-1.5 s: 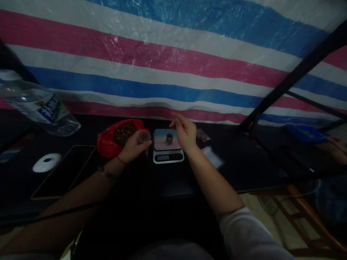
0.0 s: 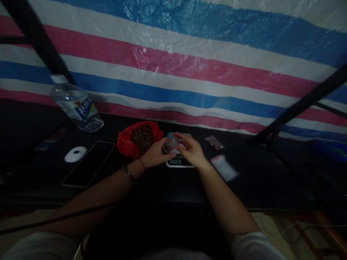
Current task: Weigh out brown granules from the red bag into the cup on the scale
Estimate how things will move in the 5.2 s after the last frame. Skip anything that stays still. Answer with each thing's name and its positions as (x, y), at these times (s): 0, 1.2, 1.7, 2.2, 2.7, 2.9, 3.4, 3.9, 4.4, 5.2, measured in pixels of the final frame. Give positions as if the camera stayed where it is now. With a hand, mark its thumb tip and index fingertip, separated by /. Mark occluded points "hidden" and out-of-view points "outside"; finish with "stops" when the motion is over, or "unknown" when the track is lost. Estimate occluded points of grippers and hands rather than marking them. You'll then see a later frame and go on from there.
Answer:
small clear zip bag of granules: (170, 147) (162, 156) (177, 148) (176, 149) (175, 150) (174, 154) (174, 155) stops
left hand: (175, 155)/(174, 144) (164, 147)/(176, 152) (175, 157)/(176, 158) (174, 156)/(175, 155) (174, 153)/(174, 150) (173, 152)/(173, 153) (171, 149)/(170, 152) (170, 146)/(168, 147) (172, 150)/(172, 150) (173, 152)/(171, 153)
right hand: (175, 147)/(174, 134) (180, 150)/(178, 141) (184, 145)/(183, 144) (181, 146)/(180, 149) (175, 152)/(174, 149) (176, 153)/(174, 148) (177, 149)/(177, 149) (179, 148)/(180, 149) (175, 153)/(174, 151) (177, 152)/(177, 154)

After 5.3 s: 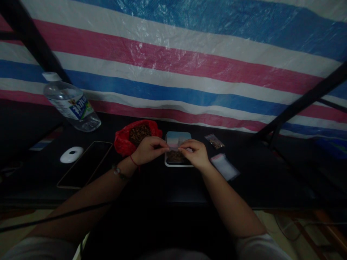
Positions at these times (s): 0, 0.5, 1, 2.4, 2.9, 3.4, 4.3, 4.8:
small clear cup: hidden hidden (182, 143) (188, 142) (184, 143) (152, 144) (153, 138) (153, 138)
small clear zip bag of granules: (175, 155) (176, 150) (213, 136) (211, 141) stops
red plastic bag of brown granules: (137, 136) (137, 136) (137, 136) (141, 129) (145, 145) stops
left hand: (170, 149)/(168, 151) (167, 144)/(165, 146) (160, 137)/(157, 141) (148, 139)/(147, 141) (147, 142)/(145, 143) unknown
right hand: (178, 149)/(179, 151) (174, 156)/(174, 142) (218, 133)/(217, 133) (185, 144)/(184, 135) (180, 146)/(178, 136) (155, 146)/(154, 146) (149, 143)/(148, 136) (147, 142)/(146, 134)

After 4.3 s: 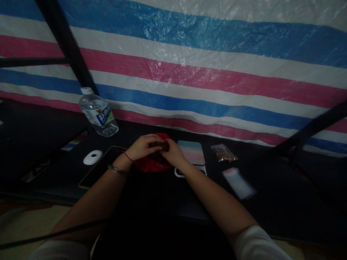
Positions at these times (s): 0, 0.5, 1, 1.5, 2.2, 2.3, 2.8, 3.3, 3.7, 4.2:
small clear cup: (165, 147) (165, 146) (165, 145) (164, 146) (165, 146) (166, 145) (165, 146) (171, 143) (192, 149) (193, 151)
left hand: (162, 148)/(165, 143) (162, 145)/(165, 142) (160, 141)/(164, 139) (159, 141)/(160, 141) (158, 138)/(159, 137) (158, 140)/(161, 139) (163, 146)/(163, 145) (158, 138)/(158, 138) (162, 145)/(163, 142) (163, 151)/(168, 145)
right hand: (161, 151)/(160, 144) (159, 150)/(159, 142) (160, 150)/(162, 141) (160, 151)/(161, 143) (161, 150)/(163, 142) (161, 150)/(163, 142) (161, 150)/(161, 143) (167, 150)/(168, 141) (190, 153)/(191, 145) unknown

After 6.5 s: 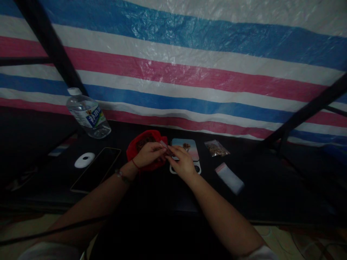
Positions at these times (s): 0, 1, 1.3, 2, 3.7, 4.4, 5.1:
small clear cup: (187, 147) (187, 147) (187, 147) (187, 147) (187, 147) (188, 145) (161, 137)
small clear zip bag: (167, 152) (169, 155) (170, 153) (164, 150) (163, 148) (162, 147) (156, 142)
left hand: (167, 150)/(167, 154) (166, 156)/(165, 160) (167, 155)/(163, 161) (165, 151)/(165, 144) (167, 157)/(167, 141) (168, 155)/(167, 140) (163, 147)/(160, 136)
right hand: (167, 157)/(164, 147) (172, 154)/(172, 160) (176, 154)/(171, 153) (171, 155)/(165, 149) (186, 141)/(185, 139) (184, 149)/(188, 141) (161, 142)/(156, 126)

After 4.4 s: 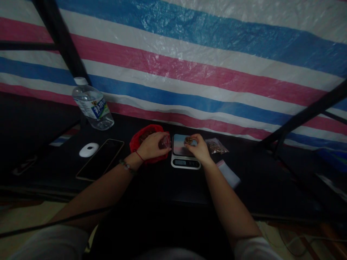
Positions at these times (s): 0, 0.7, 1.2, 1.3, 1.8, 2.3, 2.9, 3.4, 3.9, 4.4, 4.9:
small clear cup: (189, 142) (165, 132) (164, 137) (163, 142) (155, 148) (155, 145) (160, 139) (155, 144) (159, 141) (155, 145) (158, 142)
small clear zip bag: (165, 142) (159, 137) (145, 129) (146, 133) (145, 137) (146, 136) (144, 134) (146, 136) (144, 130) (147, 135) (145, 132)
left hand: (171, 150)/(169, 135) (167, 141)/(164, 131) (150, 131)/(150, 120) (151, 137)/(153, 130) (149, 142)/(150, 141) (152, 139)/(155, 138) (149, 136)/(151, 131) (151, 140)/(154, 138) (147, 132)/(150, 126) (150, 138)/(153, 137) (149, 134)/(152, 131)
right hand: (186, 145)/(190, 138) (165, 137)/(161, 121) (164, 141)/(160, 134) (164, 146)/(159, 143) (156, 150)/(154, 150) (155, 149)/(151, 142) (157, 144)/(158, 136) (156, 147)/(154, 144) (155, 146)/(156, 139) (155, 147)/(153, 145) (156, 147)/(154, 139)

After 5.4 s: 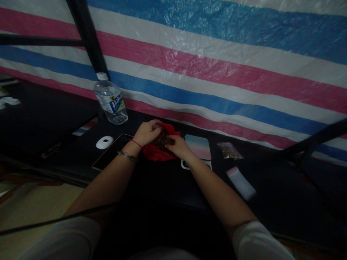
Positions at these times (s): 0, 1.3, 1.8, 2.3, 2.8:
small clear cup: (169, 142) (197, 146) (198, 144) (198, 144) hidden
small clear zip bag: (156, 127) (163, 130) (153, 124) (150, 122) (146, 121)
left hand: (160, 128)/(162, 124) (172, 135)/(166, 120) (162, 124)/(156, 119) (157, 123)/(150, 120) (155, 121)/(146, 118)
right hand: (166, 147)/(164, 139) (198, 145)/(202, 134) (173, 144)/(164, 144) (163, 145)/(157, 147) (172, 140)/(166, 141)

